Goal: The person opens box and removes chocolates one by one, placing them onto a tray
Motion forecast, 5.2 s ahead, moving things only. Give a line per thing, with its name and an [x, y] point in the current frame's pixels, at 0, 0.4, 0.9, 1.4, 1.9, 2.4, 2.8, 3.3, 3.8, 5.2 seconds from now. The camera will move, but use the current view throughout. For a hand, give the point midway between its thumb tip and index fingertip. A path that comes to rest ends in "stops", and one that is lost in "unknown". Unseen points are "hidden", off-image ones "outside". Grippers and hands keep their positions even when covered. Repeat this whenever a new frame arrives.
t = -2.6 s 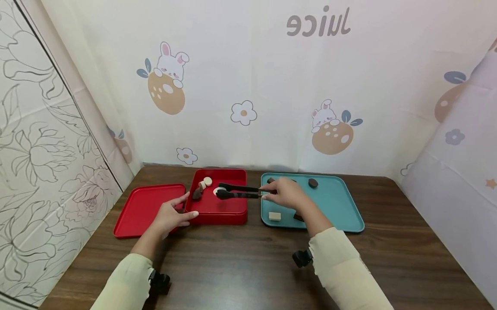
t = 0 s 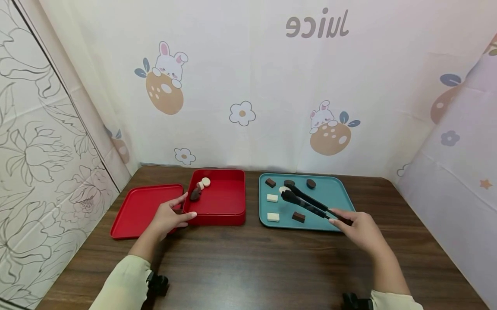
black tongs: [313, 205] [324, 206] [331, 210] [335, 211] [339, 212] [339, 206] [335, 200] [319, 196] [299, 193] [241, 187]
white oval chocolate: [283, 189] [293, 190] [305, 194] [312, 195] [315, 197] stops
right hand: [338, 216] [348, 217] [356, 222] [362, 224] [364, 224] [364, 220] [358, 215] [343, 211] [323, 207] [262, 190]

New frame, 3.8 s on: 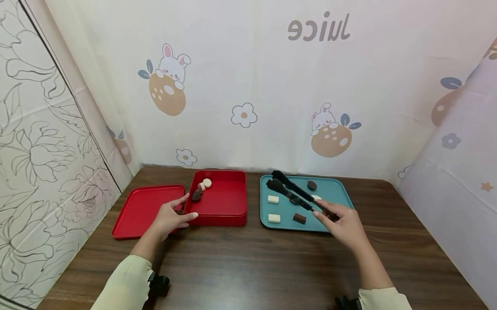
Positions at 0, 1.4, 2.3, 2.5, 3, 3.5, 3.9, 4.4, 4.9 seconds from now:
black tongs: [300, 195] [243, 188] [225, 195] [222, 195] [217, 195] [220, 194] [226, 193] [234, 193] [245, 195]
dark heart-shaped chocolate: [196, 197] [196, 197] [196, 197] [196, 197] [195, 196] [197, 194] [202, 192] [208, 190] [217, 190]
right hand: [324, 209] [263, 191] [243, 195] [240, 195] [235, 198] [239, 197] [246, 195] [254, 197] [264, 199]

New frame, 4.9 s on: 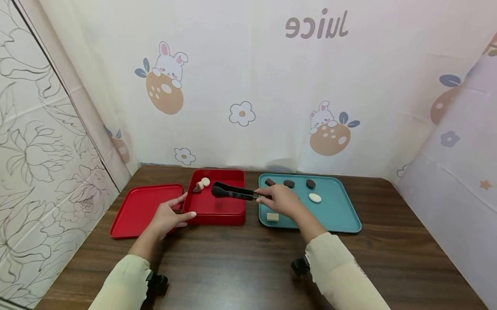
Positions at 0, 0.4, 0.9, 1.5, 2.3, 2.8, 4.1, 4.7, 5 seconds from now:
black tongs: [243, 194] [249, 195] [261, 197] [282, 200] [311, 203] [330, 208] [350, 227] [348, 216] [337, 211]
dark heart-shaped chocolate: [215, 189] [221, 189] [234, 189] [255, 189] [283, 189] [302, 193] [318, 217] stops
right hand: [263, 198] [270, 200] [284, 204] [305, 210] [338, 214] [358, 221] [377, 239] [374, 229] [362, 225]

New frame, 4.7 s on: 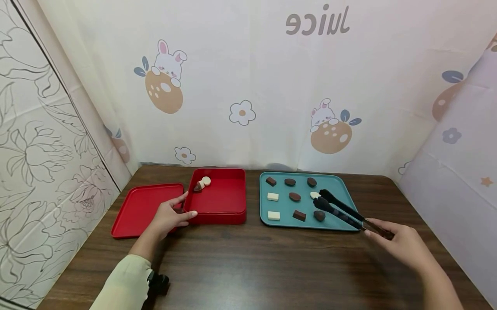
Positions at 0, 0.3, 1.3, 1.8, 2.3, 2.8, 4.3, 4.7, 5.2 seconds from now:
black tongs: [349, 214] [338, 210] [299, 202] [276, 196] [255, 192] [242, 184] [228, 179] stops
right hand: [375, 228] [363, 224] [321, 212] [299, 204] [276, 196] [260, 187] [249, 179] stops

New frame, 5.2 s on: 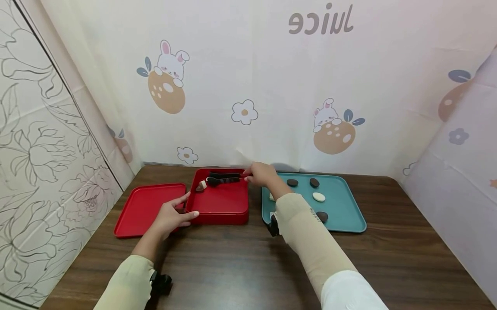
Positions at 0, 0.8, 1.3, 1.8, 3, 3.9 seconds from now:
black tongs: [230, 178] [236, 180] [240, 180] [247, 181] [278, 187] [315, 197]
white oval chocolate: [208, 178] [214, 179] [215, 178] [220, 180] [246, 182] [282, 184]
right hand: [251, 179] [256, 180] [262, 182] [271, 183] [304, 192] [343, 204]

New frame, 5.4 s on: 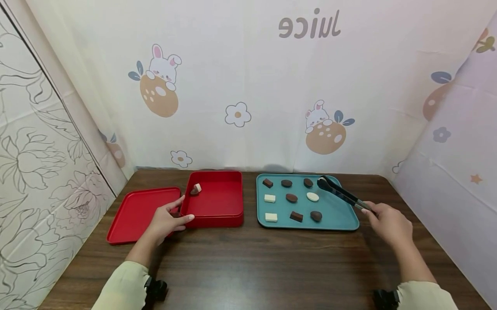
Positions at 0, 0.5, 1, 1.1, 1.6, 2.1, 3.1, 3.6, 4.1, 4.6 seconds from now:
black tongs: [346, 195] [348, 196] [347, 196] [347, 196] [348, 189] [333, 188] [285, 188] [261, 186] [241, 181] [230, 183]
right hand: [373, 209] [374, 208] [372, 208] [372, 207] [373, 203] [358, 203] [308, 196] [285, 193] [263, 186] [252, 187]

